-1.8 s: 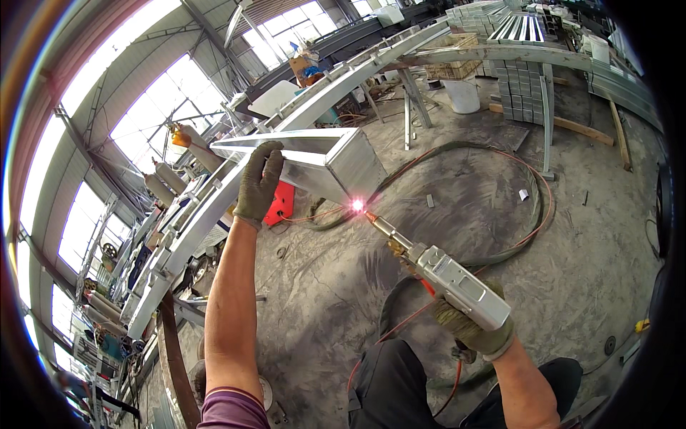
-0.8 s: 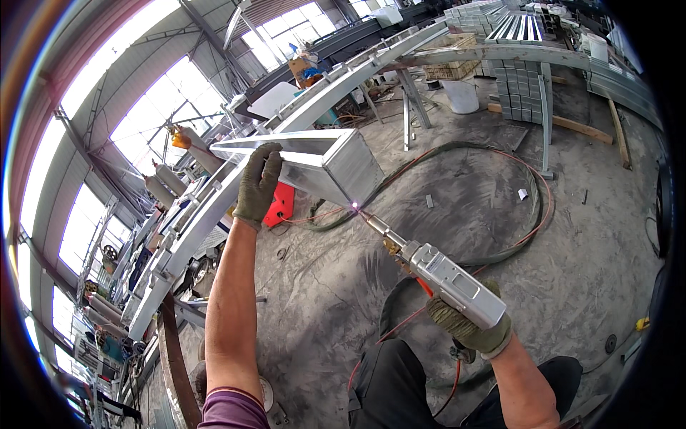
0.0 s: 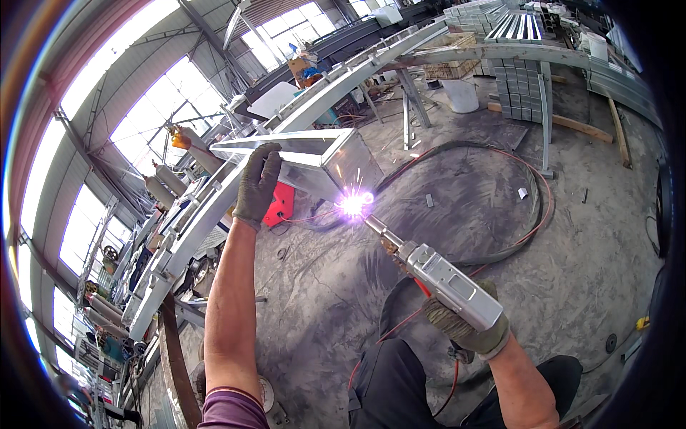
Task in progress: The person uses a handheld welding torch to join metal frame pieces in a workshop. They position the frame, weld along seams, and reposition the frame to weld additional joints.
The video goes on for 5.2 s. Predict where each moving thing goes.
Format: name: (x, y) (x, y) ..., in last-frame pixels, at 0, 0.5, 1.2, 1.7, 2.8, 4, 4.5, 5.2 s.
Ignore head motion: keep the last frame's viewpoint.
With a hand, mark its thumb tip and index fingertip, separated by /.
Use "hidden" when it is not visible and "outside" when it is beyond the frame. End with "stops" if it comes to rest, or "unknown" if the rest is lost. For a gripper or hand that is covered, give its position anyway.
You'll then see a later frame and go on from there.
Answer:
right hand: (436, 312)/(429, 285) (438, 315)/(428, 292) (445, 317)/(436, 292) (444, 324)/(428, 294) (437, 321)/(432, 298) (426, 322)/(421, 302) (437, 314)/(424, 291) (430, 319)/(424, 297)

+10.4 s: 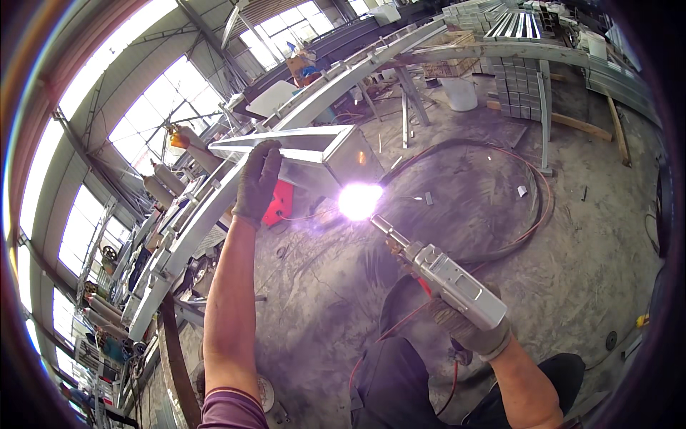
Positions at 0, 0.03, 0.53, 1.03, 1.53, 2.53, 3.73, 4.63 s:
silver handheld welding torch: (449, 279) (449, 279) (443, 280) (442, 282) (448, 283) (443, 280) (442, 280) (472, 231)
long narrow metal tube frame: (301, 156) (302, 156) (299, 155) (300, 154) (301, 154) (301, 154) (300, 156) (285, 161)
right hand: (434, 312)/(433, 295) (435, 312)/(433, 296) (431, 316)/(426, 299) (428, 322)/(420, 304) (436, 325)/(433, 292) (430, 319)/(423, 299) (432, 319)/(425, 299) (456, 265)/(455, 255)

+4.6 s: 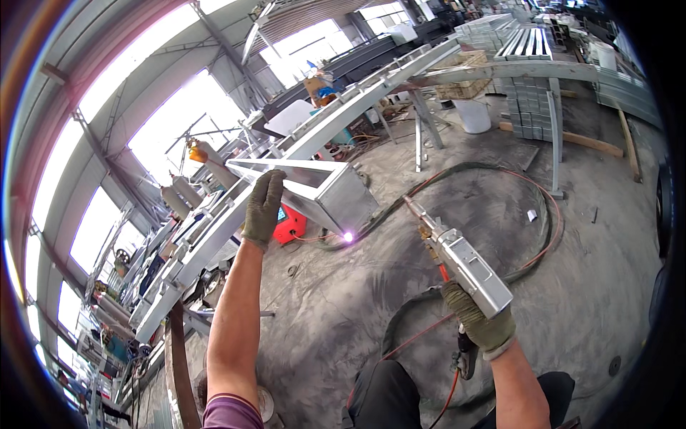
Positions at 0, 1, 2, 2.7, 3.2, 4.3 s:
silver handheld welding torch: (465, 264) (611, 126) outside outside (423, 6) (368, 81)
long narrow metal tube frame: (298, 184) (277, 219) (261, 211) (256, 187) (256, 166) (266, 172)
left hand: (278, 180)/(285, 176) (295, 228)/(295, 222) (252, 318)/(260, 321) (249, 327)/(250, 331) (296, 197)/(284, 211) (278, 184)/(268, 196)
right hand: (447, 297)/(447, 287) (606, 140)/(603, 157) outside outside/(414, 4) (420, 13)/(422, 17) (350, 99)/(356, 101)

